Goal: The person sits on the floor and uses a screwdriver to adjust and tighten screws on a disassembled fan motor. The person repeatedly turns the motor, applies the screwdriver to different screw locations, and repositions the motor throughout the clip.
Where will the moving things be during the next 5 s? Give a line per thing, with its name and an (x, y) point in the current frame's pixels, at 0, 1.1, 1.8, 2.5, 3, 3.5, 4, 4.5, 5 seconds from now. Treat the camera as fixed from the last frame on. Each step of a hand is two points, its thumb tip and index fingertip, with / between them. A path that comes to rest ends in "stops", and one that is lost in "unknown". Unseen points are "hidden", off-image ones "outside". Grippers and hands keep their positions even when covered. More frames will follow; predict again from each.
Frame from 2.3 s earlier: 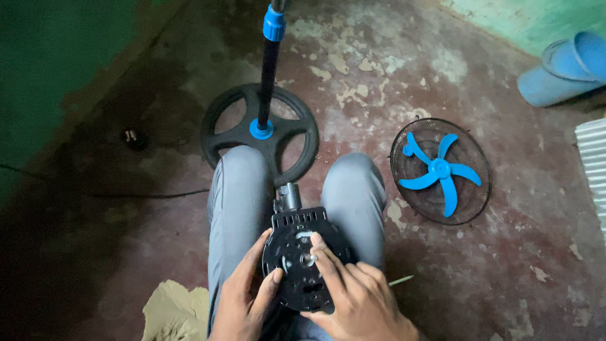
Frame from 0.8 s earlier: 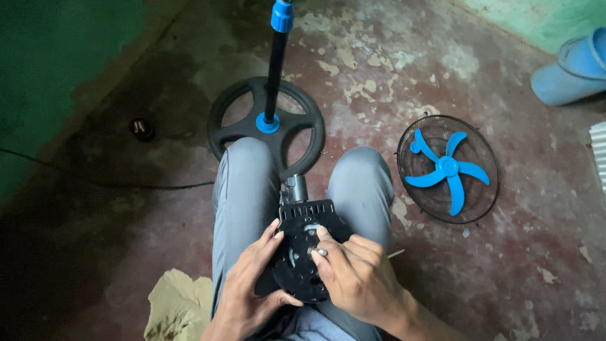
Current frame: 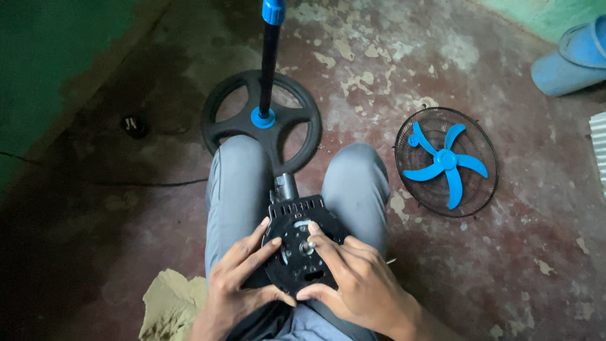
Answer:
yellow and grey screwdriver: (389, 262) hidden hidden (360, 283) (363, 282) (366, 282) (365, 279) (363, 283) (368, 276)
left hand: (291, 303)/(277, 240) (302, 298)/(276, 237) (320, 307)/(267, 230) (324, 305)/(268, 231) (321, 303)/(268, 234) (325, 299)/(272, 233) (322, 297)/(273, 237) (321, 298)/(279, 241) (318, 298)/(279, 239)
right hand: (303, 299)/(314, 236) (316, 298)/(339, 219) (321, 289)/(341, 221) (326, 302)/(334, 225) (326, 299)/(333, 232) (325, 299)/(333, 234) (327, 296)/(337, 238) (330, 300)/(343, 240) (327, 294)/(339, 236)

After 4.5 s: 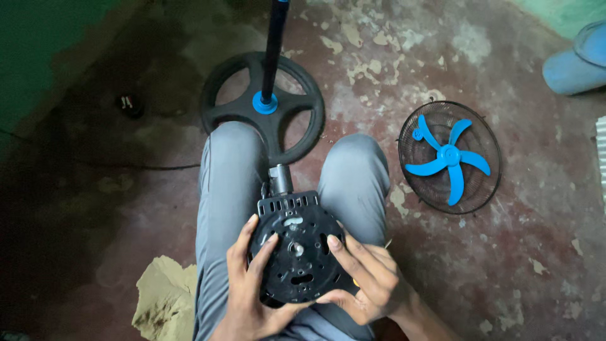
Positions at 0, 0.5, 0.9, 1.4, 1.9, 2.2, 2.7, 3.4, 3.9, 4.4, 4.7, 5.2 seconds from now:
yellow and grey screwdriver: (358, 280) (363, 273) (367, 267) (372, 260) (367, 258) (369, 257) (411, 247) (409, 251) (406, 249) (402, 250) (402, 252) (398, 249)
left hand: (313, 293)/(271, 234) (310, 292)/(271, 232) (307, 291)/(271, 230) (305, 295)/(271, 235) (304, 292)/(276, 232) (306, 291)/(281, 233) (306, 295)/(278, 231) (275, 295)/(263, 208) (269, 296)/(254, 206) (264, 251)/(259, 223) (264, 250)/(258, 221) (273, 218)/(280, 203)
right hand: (322, 296)/(339, 235) (320, 289)/(335, 231) (339, 277)/(333, 236) (345, 273)/(331, 222) (342, 265)/(329, 220) (344, 266)/(333, 219) (331, 279)/(335, 216) (340, 270)/(340, 217) (341, 267)/(337, 219) (338, 273)/(337, 238) (339, 273)/(336, 243) (338, 276)/(336, 247)

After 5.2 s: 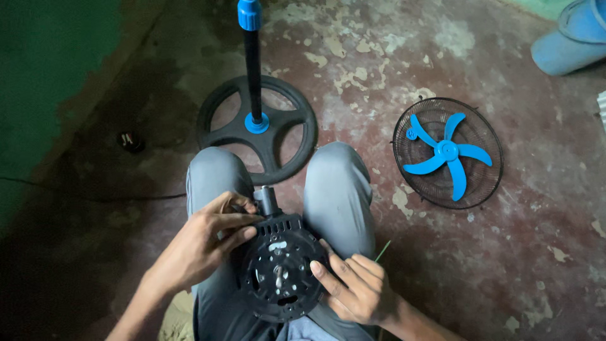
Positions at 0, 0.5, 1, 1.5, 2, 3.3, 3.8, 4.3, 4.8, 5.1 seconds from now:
black fan motor: (282, 267) (278, 265) (277, 266) (274, 266) (273, 266) (271, 267) (281, 253) (293, 245) (293, 267) (285, 266)
yellow and grey screwdriver: (381, 253) (380, 251) (384, 253) (378, 252) (366, 263) hidden (359, 275) (365, 280) (329, 229) (320, 228)
left hand: (254, 236)/(261, 221) (257, 220)/(265, 207) (294, 259)/(303, 231) (287, 253)/(300, 223) (261, 262)/(285, 219) (234, 218)/(228, 196) (249, 272)/(244, 240) (270, 287)/(259, 222) (265, 281)/(256, 236) (256, 279)/(251, 235)
right hand: (328, 287)/(316, 258) (326, 283)/(314, 255) (322, 280)/(311, 256) (323, 285)/(305, 260) (305, 301)/(282, 285) (318, 293)/(298, 274) (327, 279)/(326, 250) (334, 281)/(341, 247) (293, 252)/(294, 207) (281, 249)/(281, 220)

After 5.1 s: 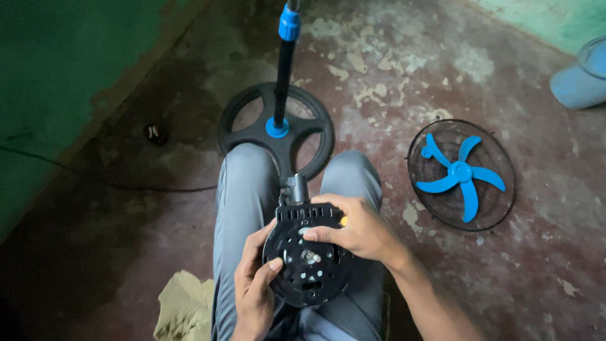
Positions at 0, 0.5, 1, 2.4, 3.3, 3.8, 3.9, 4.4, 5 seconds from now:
yellow and grey screwdriver: (344, 221) (347, 215) (342, 207) (373, 243) (371, 260) (365, 252) (367, 253) (385, 276) hidden
left hand: (278, 264)/(276, 223) (246, 244)/(266, 227) (323, 295)/(318, 254) (266, 272)/(246, 218) (291, 272)/(269, 230) (288, 270)/(271, 233) (287, 269)/(272, 233) (291, 268)/(271, 231) (292, 273)/(269, 234)
right hand: (306, 237)/(306, 211) (311, 226)/(308, 206) (307, 218)/(306, 202) (344, 247)/(360, 244) (337, 271)/(333, 228) (323, 270)/(331, 223) (324, 268)/(336, 221) (309, 317)/(312, 251) (309, 317)/(315, 260)

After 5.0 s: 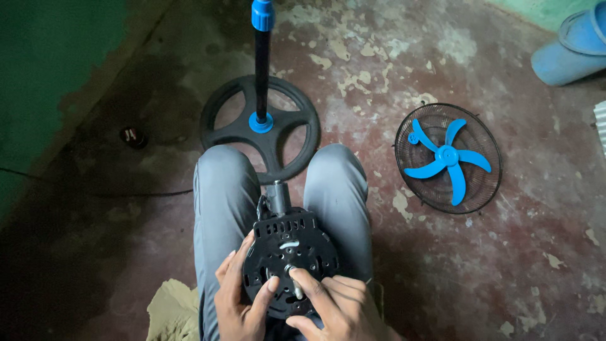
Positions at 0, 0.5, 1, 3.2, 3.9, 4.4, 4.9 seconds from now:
black fan motor: (290, 263) (289, 263) (300, 251) hidden (287, 259) (277, 260) (279, 255)
left hand: (276, 281)/(251, 241) (276, 282)/(237, 244) (296, 261)/(297, 247) unknown
right hand: (296, 325)/(298, 267) (296, 324)/(297, 267) (455, 256)/(439, 205) (330, 150)/(328, 146) (325, 237)/(324, 232) (309, 244)/(308, 240) (298, 244)/(298, 239)

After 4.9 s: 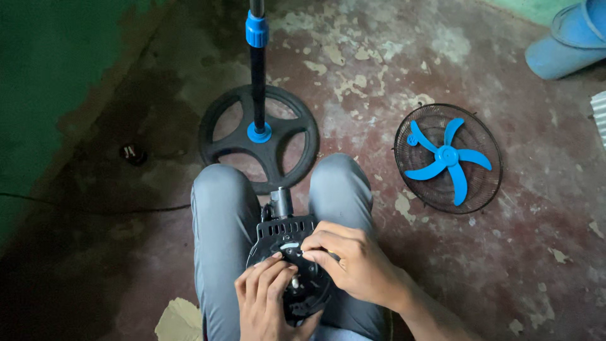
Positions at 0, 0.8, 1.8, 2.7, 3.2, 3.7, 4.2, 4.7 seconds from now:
yellow and grey screwdriver: hidden hidden hidden (381, 243) (326, 255) (320, 257) (315, 256) (311, 277)
right hand: (309, 254)/(309, 249) (304, 252)/(300, 246) (299, 256)/(289, 250) (377, 250)/(383, 228) (329, 263)/(335, 234) (322, 267)/(327, 238) (316, 266)/(320, 239) (286, 287)/(288, 271)

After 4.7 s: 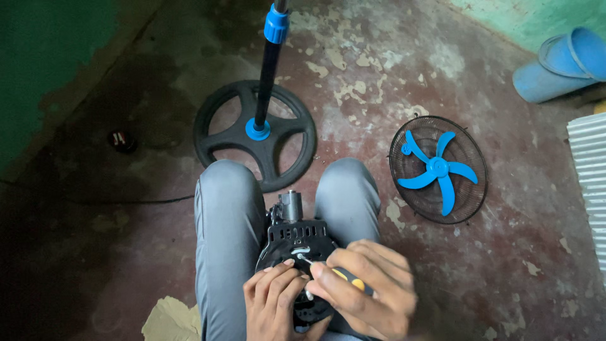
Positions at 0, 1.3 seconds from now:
yellow and grey screwdriver: (339, 276) (335, 258)
right hand: (310, 285)/(319, 268) (326, 294)/(324, 257)

